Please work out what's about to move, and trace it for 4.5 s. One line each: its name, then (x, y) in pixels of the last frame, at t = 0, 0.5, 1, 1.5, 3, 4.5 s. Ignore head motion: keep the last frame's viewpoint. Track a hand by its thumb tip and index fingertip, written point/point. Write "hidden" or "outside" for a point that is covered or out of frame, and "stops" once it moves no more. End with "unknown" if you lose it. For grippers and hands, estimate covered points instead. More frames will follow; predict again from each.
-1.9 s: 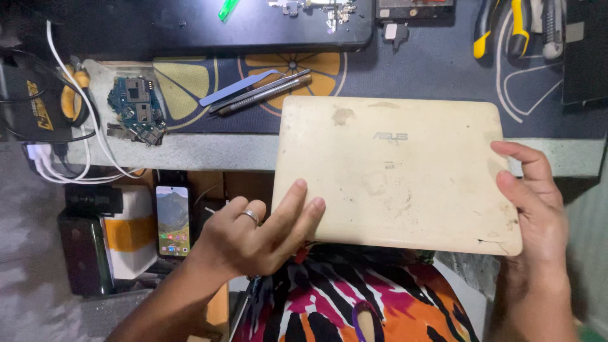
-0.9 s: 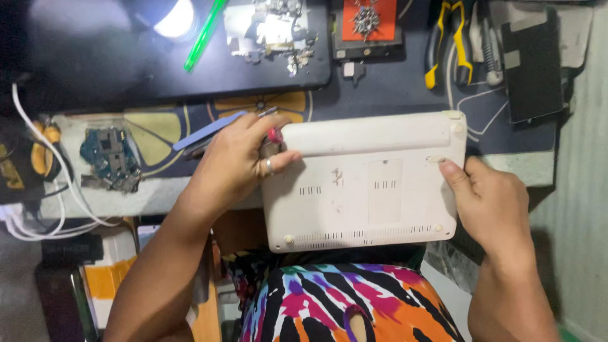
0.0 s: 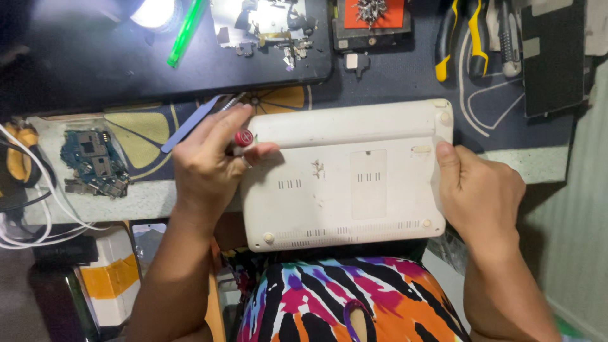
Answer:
white ASUS netbook: (346, 177) (341, 176) (320, 181) (310, 188) (323, 199) (323, 199)
white laptop battery: (346, 124) (342, 126) (323, 128) (322, 150) (324, 123) (189, 232)
silver precision screwdriver with red cap: (241, 141) (213, 174) (232, 164) (238, 179) (250, 167) (109, 304)
left hand: (277, 144)/(248, 108) (243, 145)/(226, 132) (258, 153)/(220, 126) (268, 171)/(230, 137) (281, 162)/(232, 109) (141, 263)/(117, 240)
right hand: (440, 145)/(447, 168) (418, 143)/(445, 125) (350, 153)/(360, 105) (344, 165)/(358, 128) (332, 144)/(361, 107) (372, 210)/(383, 166)

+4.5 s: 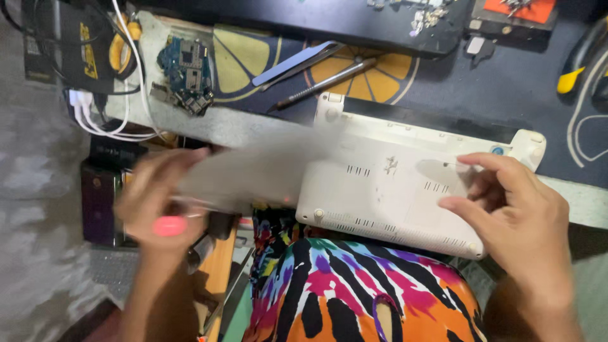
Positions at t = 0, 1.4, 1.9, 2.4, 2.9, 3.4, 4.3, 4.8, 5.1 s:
white ASUS netbook: (410, 182) (410, 182) (410, 182) (410, 182) (410, 182) (410, 182) (410, 182) (410, 182) (420, 169)
white laptop battery: (257, 173) (353, 242) (543, 259) (570, 307) outside outside outside outside hidden
silver precision screwdriver with red cap: (173, 219) (222, 225) (369, 237) (365, 212) (364, 210) (366, 212) (363, 210) (269, 196) (228, 186)
left hand: (209, 189)/(190, 161) (269, 251)/(282, 237) (417, 263)/(425, 215) (399, 224)/(402, 189) (394, 223)/(396, 189) (394, 219)/(395, 188) (391, 217)/(392, 186) (322, 178)/(309, 158) (193, 218)/(234, 158)
right hand: (443, 204)/(468, 163) (495, 261)/(494, 188) (599, 259)/(570, 230) (586, 308)/(565, 285) outside outside outside (503, 196)/(515, 182) (371, 215)/(395, 153)

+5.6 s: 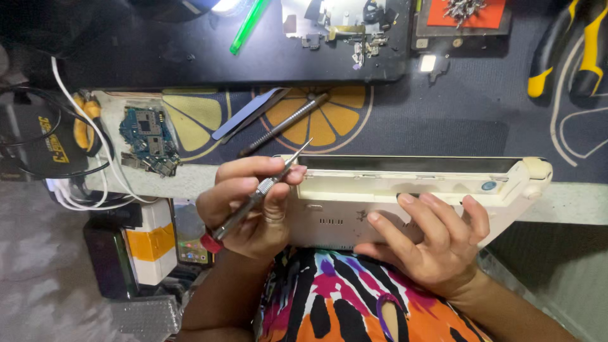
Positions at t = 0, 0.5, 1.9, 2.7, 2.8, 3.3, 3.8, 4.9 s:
white ASUS netbook: (399, 204) (406, 206) (405, 198) (412, 207) (415, 211) (419, 214) (405, 205) (398, 201)
silver precision screwdriver with red cap: (255, 198) (269, 234) (342, 226) (301, 251) (295, 253) (300, 249) (295, 219) (285, 193)
left hand: (283, 190)/(249, 177) (261, 278)/(268, 230) (370, 258)/(352, 228) (307, 308)/(303, 260) (297, 301)/(292, 260) (315, 303)/(304, 263) (323, 225)/(307, 209) (308, 185)/(272, 169)
right hand: (359, 251)/(372, 215) (366, 247)/(372, 226) (366, 246)/(377, 215) (375, 240)/(381, 231) (372, 242)/(381, 234) (370, 245)/(383, 232) (374, 250)/(387, 213) (460, 220)/(538, 180)

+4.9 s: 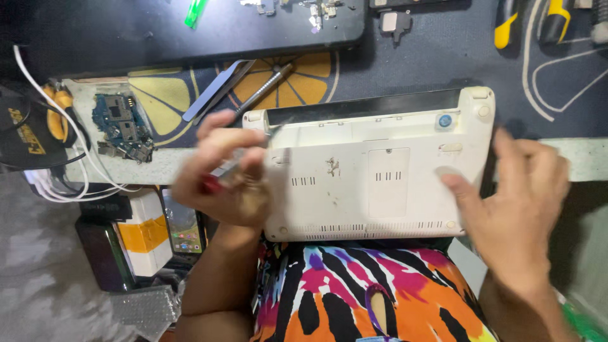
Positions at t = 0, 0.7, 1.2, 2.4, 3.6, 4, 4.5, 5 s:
white ASUS netbook: (366, 171) (371, 175) (405, 190) (420, 193) (388, 170) stops
silver precision screwdriver with red cap: (235, 161) (217, 142) (229, 161) (238, 166) (199, 143) (213, 164) (213, 133) (207, 129)
left hand: (258, 153)/(216, 138) (199, 141)/(174, 130) (179, 148)/(181, 123) (178, 145)/(200, 126) (188, 150)/(141, 130) (234, 155)/(217, 138) (253, 127)/(210, 113) (246, 124)/(177, 124)
right hand: (428, 183)/(498, 135) (438, 186)/(496, 138) (465, 208)/(537, 157) (462, 204)/(560, 165) (349, 256)/(342, 162) (345, 251)/(346, 160) (335, 251)/(341, 153) (332, 258)/(336, 155)

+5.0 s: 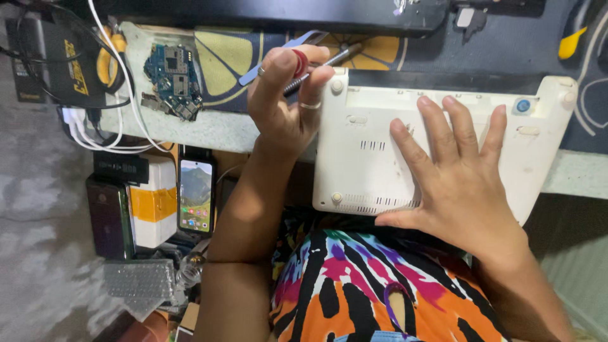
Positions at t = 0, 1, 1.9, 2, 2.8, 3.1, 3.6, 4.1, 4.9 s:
silver precision screwdriver with red cap: (304, 66) (319, 63) (324, 59) (325, 59) (328, 58) (323, 60) (340, 60) (322, 58) (317, 59)
left hand: (331, 74)/(292, 48) (337, 71)/(311, 45) (337, 65)/(321, 44) (336, 64)/(322, 45) (345, 66)/(327, 45) (351, 85)/(319, 45) (347, 77)/(328, 54) (349, 64)/(329, 42) (331, 66)/(311, 54)
right hand: (374, 228)/(396, 126) (380, 216)/(400, 121) (378, 216)/(400, 119) (377, 217)/(400, 119) (379, 218)/(399, 120) stops

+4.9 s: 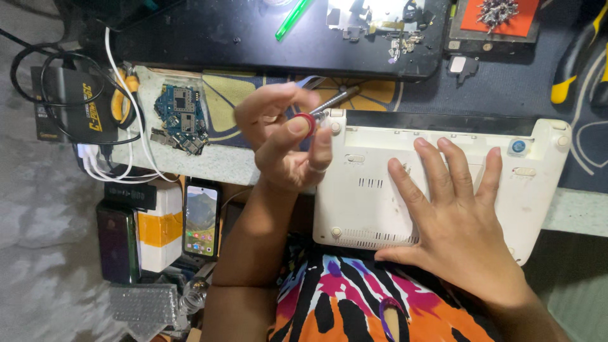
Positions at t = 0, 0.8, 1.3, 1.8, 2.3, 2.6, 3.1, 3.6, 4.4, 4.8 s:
silver precision screwdriver with red cap: (310, 121) (312, 113) (302, 115) (273, 113) (292, 102) (294, 105) (291, 104) (303, 117) (291, 105) (271, 105)
left hand: (324, 123)/(304, 122) (330, 129)/(318, 112) (329, 119)/(293, 109) (296, 116)/(239, 109) (310, 113)/(268, 99) (313, 116)/(270, 102) (312, 113)/(264, 101) (316, 119)/(283, 112) (314, 115)/(266, 96) (298, 110)/(223, 94)

